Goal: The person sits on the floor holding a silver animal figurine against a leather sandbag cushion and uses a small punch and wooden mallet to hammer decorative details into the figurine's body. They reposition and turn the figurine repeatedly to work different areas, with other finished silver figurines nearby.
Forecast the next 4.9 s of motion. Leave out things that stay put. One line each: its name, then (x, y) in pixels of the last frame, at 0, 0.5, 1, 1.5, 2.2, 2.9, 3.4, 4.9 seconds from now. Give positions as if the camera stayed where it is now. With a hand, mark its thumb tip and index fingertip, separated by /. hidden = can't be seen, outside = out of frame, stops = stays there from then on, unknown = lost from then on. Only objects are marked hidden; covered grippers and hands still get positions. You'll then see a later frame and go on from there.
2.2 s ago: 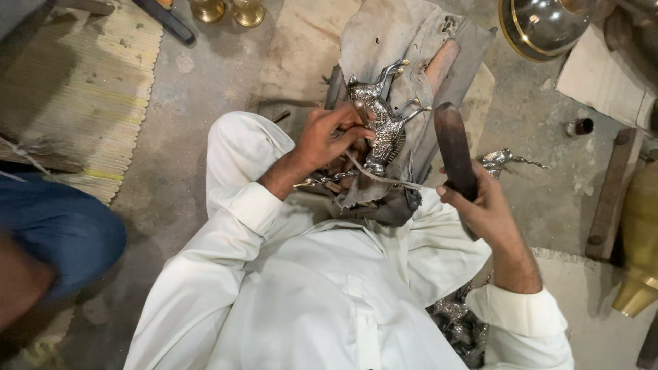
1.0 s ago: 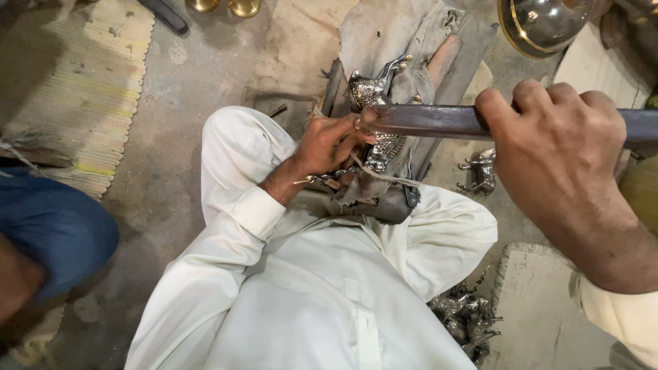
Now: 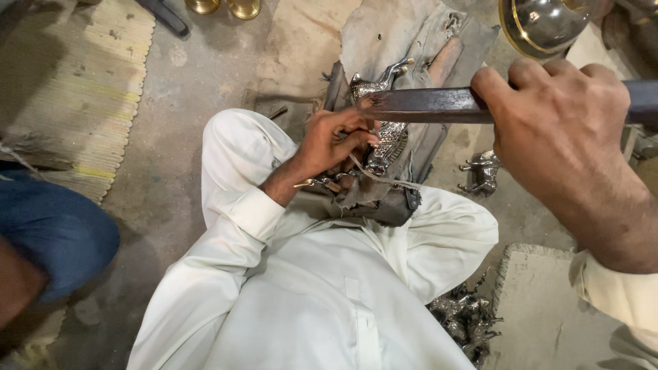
dark wooden mallet stick: (509, 105) (503, 115) (474, 140) (474, 171) (477, 192) (477, 214) (472, 224) (452, 222)
small metal punch: (368, 123) (372, 136) (344, 152) (343, 173) (344, 188) (351, 210) (341, 218) (311, 191)
left hand: (368, 134)/(373, 106) (363, 157)/(372, 144) (339, 175)/(347, 158) (332, 193)/(343, 177) (334, 216)/(343, 200) (342, 232)/(350, 216) (334, 242)/(338, 225) (320, 204)/(318, 188)
right hand: (509, 93)/(498, 84) (516, 118)/(501, 101) (486, 146)/(473, 127) (477, 184)/(468, 160) (461, 205)/(460, 178) (469, 224)/(475, 210) (471, 242)/(475, 217) (443, 236)/(438, 211)

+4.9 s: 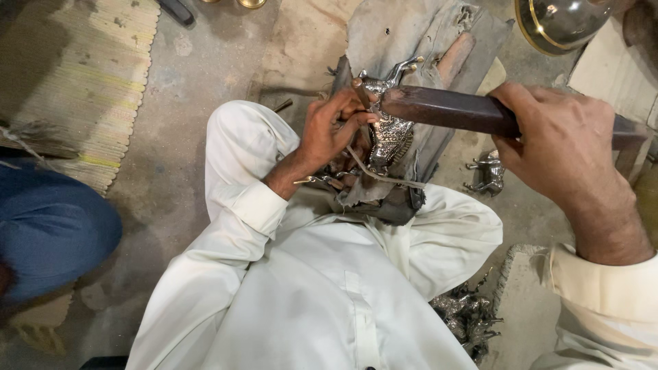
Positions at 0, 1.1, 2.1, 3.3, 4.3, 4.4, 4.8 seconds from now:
dark wooden mallet stick: (514, 117) (542, 64) (551, 64) (510, 69) (548, 60) (538, 64) (556, 40)
small metal punch: (364, 100) (383, 97) (366, 76) hidden (408, 69) (409, 73) (411, 58)
left hand: (371, 115)/(372, 96) (382, 117)/(385, 95) (379, 93)/(378, 70) (377, 100)/(379, 83) (400, 91)/(414, 67) (400, 86)/(413, 65) (403, 84)/(413, 59)
right hand: (502, 137)/(501, 106) (537, 74)/(539, 47) (543, 79)/(551, 44) (504, 72)/(507, 57) (542, 75)/(544, 56) (540, 77)/(543, 56) (548, 55)/(558, 35)

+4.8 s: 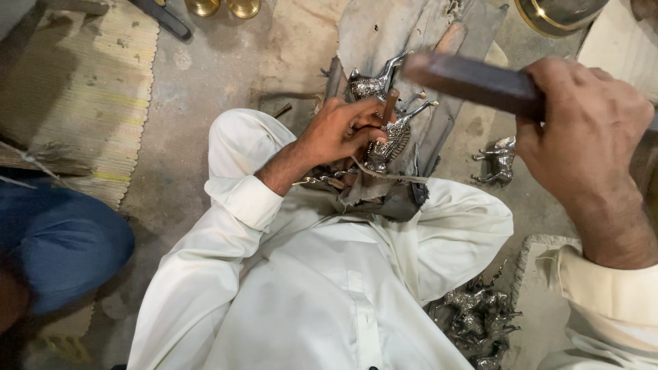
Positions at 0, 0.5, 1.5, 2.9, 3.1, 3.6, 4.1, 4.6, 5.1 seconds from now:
dark wooden mallet stick: (533, 95) (520, 102) (526, 110) hidden hidden hidden hidden hidden hidden
small metal punch: (388, 112) (380, 111) (365, 82) (257, 39) (249, 67) (306, 201) (282, 248) (320, 232) (327, 226)
large silver antelope figurine with spiral horns: (387, 123) (387, 123) (387, 123) (387, 123) (387, 123) (387, 123) (390, 103) (408, 97) (395, 112)
grey cord strap: (376, 174) (376, 174) (376, 174) (320, 122) (325, 145) (366, 182) (357, 204) (364, 198) (369, 187)
left hand: (383, 137)/(389, 113) (378, 134)/(385, 110) (372, 108)/(372, 90) (281, 20)/(278, 36) (284, 63)/(261, 74) (337, 201)/(321, 182) (316, 243)/(299, 228) (334, 221)/(342, 205) (342, 215)/(350, 200)
right hand: (527, 109)/(533, 92) (524, 113)/(518, 86) (517, 131)/(522, 101) (390, 178)/(396, 187) (410, 196)/(414, 204) (397, 95)/(433, 55) (376, 92)/(409, 44) (433, 96)/(457, 58) (419, 123)/(450, 90)

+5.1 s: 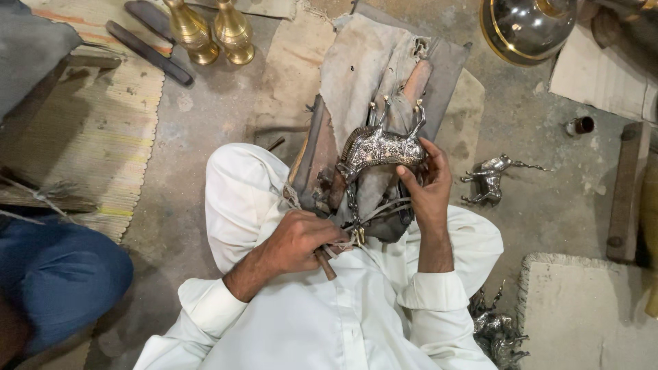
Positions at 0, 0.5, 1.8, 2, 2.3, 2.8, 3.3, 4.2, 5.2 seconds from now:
small metal punch: (323, 261) (329, 269) (332, 176) (367, 192) (362, 214) (393, 273) (389, 213) (312, 47) hidden
large silver antelope figurine with spiral horns: (382, 150) (383, 146) (448, 134) (445, 155) (426, 175) stops
grey cord strap: (360, 222) (364, 219) (390, 183) (372, 187) (360, 190) (364, 213) (431, 201) (418, 100) (422, 144)
left hand: (335, 250)/(341, 238) (335, 264)/(345, 255) (326, 186)/(349, 153) (371, 210)/(376, 166) (352, 211)/(365, 195) (405, 266)/(401, 253) (401, 216)/(408, 196) (346, 23)/(346, 35) (390, 76)/(393, 84)
right hand: (398, 167)/(423, 138) (395, 167)/(438, 137) (466, 138)/(456, 126) (473, 159)/(443, 161) (449, 178)/(430, 174) (419, 199)/(427, 158) (421, 199)/(429, 156) (416, 191)/(430, 155) (412, 188)/(428, 154)

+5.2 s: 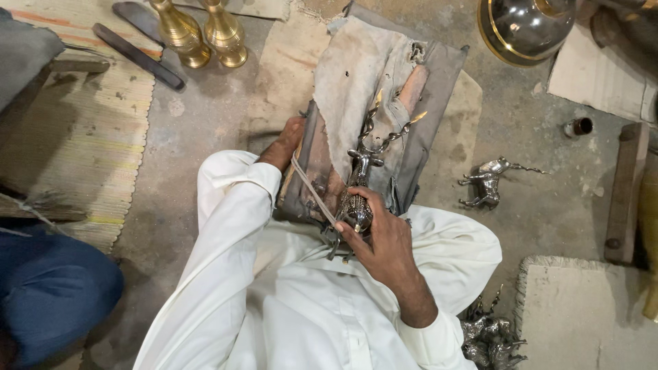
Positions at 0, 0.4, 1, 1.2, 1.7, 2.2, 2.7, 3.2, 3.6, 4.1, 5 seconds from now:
dark wooden mallet stick: hidden hidden hidden hidden hidden (439, 184) (475, 138) (508, 102) (507, 109) (510, 101) (518, 98)
small metal punch: hidden hidden (288, 128) (271, 125) (338, 122) (384, 120) (383, 123) (390, 124) (392, 122) (391, 124) (393, 129)
large silver antelope figurine with spiral horns: (357, 203) (361, 206) (376, 212) stops
grey cord strap: (317, 197) (325, 197) (362, 239) stops
left hand: (333, 111)/(338, 117) (308, 112)/(310, 112) (296, 133)/(300, 121) (281, 125)/(285, 119) (348, 147)/(347, 131) (386, 146)/(381, 121) (387, 145)/(378, 122) (388, 147)/(382, 122) (388, 145)/(384, 124) (392, 149)/(383, 125) (394, 155)/(387, 132)
right hand: (337, 222)/(355, 189) (338, 221)/(356, 188) (406, 204)/(403, 173) (433, 170)/(430, 162) (398, 179)/(398, 181) (443, 158)/(428, 155) (456, 157)/(461, 137) (499, 112)/(491, 91) (489, 127)/(495, 104) (487, 117)/(500, 95) (496, 111)/(514, 90)

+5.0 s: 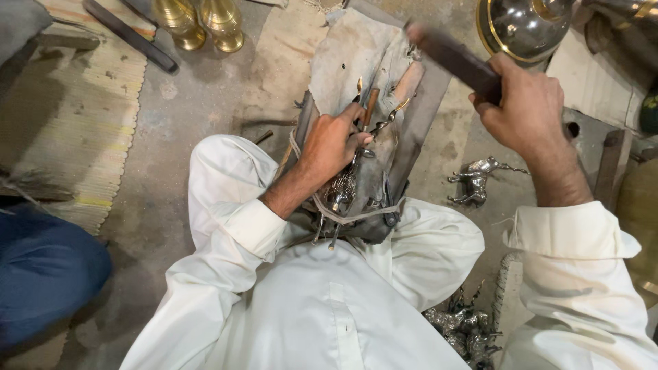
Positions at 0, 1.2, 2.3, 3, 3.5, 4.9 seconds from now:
dark wooden mallet stick: (493, 86) (488, 92) (499, 109) (436, 253) hidden hidden
small metal punch: (369, 112) (378, 122) (379, 123) (287, 125) hidden (342, 198)
large silver antelope figurine with spiral horns: (342, 189) (342, 189) (342, 189) (342, 189) (362, 190) (382, 215)
grey cord strap: (334, 217) (334, 217) (334, 217) (334, 217) (316, 171) (282, 169)
left hand: (369, 138)/(363, 115) (377, 147)/(370, 129) (374, 151)/(375, 132) (296, 135)/(295, 127) (301, 86)/(299, 91) (353, 232)/(346, 190)
right hand: (472, 98)/(490, 78) (469, 106)/(485, 88) (493, 119)/(484, 93) (425, 240)/(434, 236) (320, 222)/(351, 175) (402, 235)/(416, 202)

